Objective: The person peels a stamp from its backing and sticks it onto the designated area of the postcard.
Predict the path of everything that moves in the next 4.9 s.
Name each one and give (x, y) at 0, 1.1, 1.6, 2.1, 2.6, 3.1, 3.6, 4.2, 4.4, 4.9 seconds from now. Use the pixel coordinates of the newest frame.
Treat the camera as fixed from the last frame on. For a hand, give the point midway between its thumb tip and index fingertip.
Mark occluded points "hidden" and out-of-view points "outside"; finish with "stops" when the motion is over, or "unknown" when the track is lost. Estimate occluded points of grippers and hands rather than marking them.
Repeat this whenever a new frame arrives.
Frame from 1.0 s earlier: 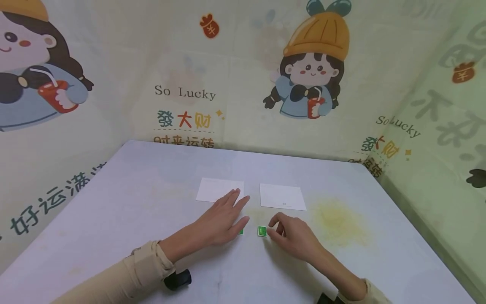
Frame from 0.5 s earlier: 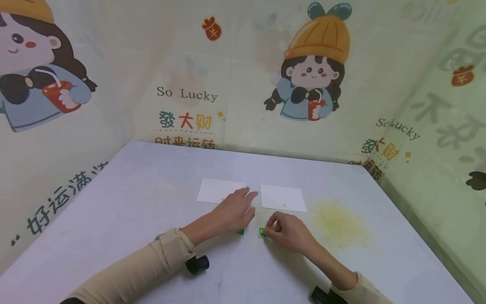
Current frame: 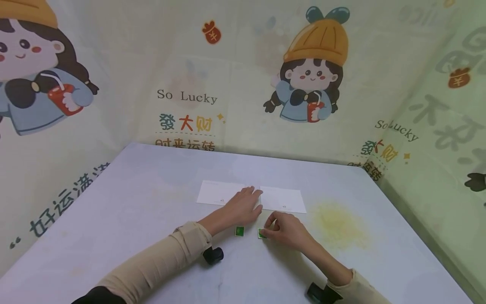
green postage stamp: (262, 234) (262, 233) (263, 234) (264, 232) (264, 227) (260, 226) (259, 223) (259, 222) (259, 222) (263, 219)
left hand: (261, 201) (264, 203) (264, 204) (263, 201) (260, 206) (252, 215) (254, 223) (258, 222) stops

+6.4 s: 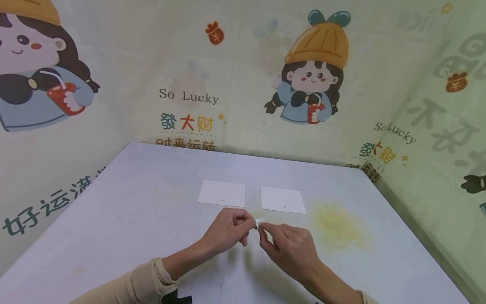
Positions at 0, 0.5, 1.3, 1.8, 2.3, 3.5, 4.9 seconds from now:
small white stamp backing paper: hidden hidden (265, 228) (268, 226) (269, 234) (260, 289) (260, 289)
right hand: (261, 232) (263, 234) (271, 233) (276, 233) (277, 235) (261, 244) (271, 232)

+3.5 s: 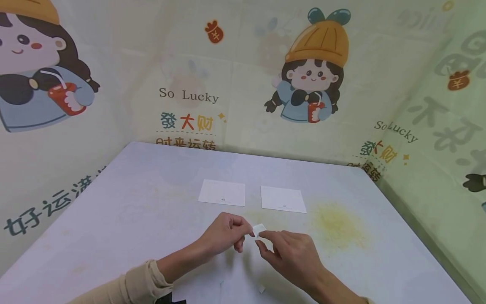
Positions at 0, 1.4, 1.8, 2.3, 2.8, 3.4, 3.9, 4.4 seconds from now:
green postage stamp: (258, 230) (264, 227) (269, 223) (277, 218) (285, 215) (290, 210) (293, 206) (297, 204)
left hand: (253, 236) (254, 231) (256, 224) (261, 222) (263, 216) (260, 207) (260, 203) (263, 201)
right hand: (260, 243) (270, 231) (276, 227) (284, 222) (289, 218) (295, 213) (298, 207) (303, 205)

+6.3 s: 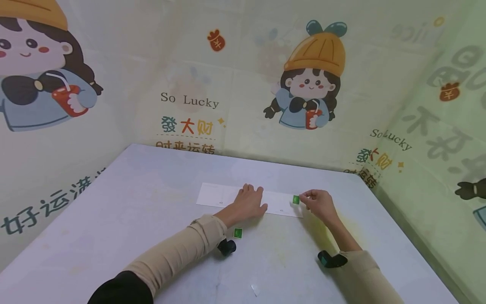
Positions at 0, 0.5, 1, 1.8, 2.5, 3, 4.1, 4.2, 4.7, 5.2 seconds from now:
right hand: (302, 199) (302, 197) (302, 197) (301, 199) (299, 200) (299, 200) (298, 198) (297, 198) (292, 201) (289, 204)

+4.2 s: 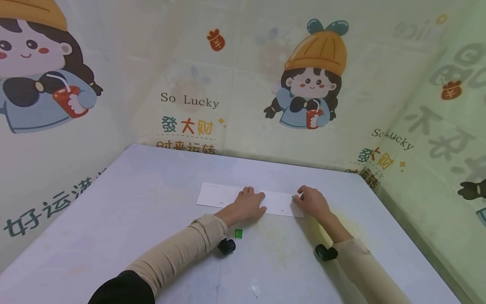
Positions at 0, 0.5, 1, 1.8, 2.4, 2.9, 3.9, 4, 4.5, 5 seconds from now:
right hand: (298, 198) (293, 201) (290, 204) (289, 205) (291, 206) (292, 207) (295, 206) stops

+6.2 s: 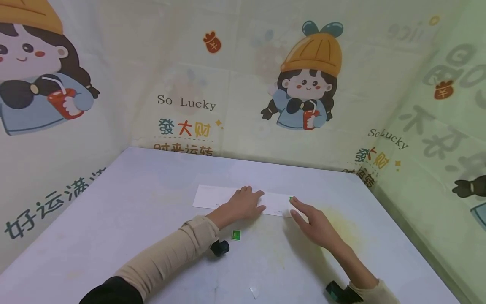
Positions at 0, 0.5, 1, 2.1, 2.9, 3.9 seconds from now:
left hand: (264, 203) (260, 206) (253, 208) (219, 205) (200, 204) (198, 198)
right hand: (292, 208) (284, 212) (281, 212) (258, 215) (247, 231) (241, 233)

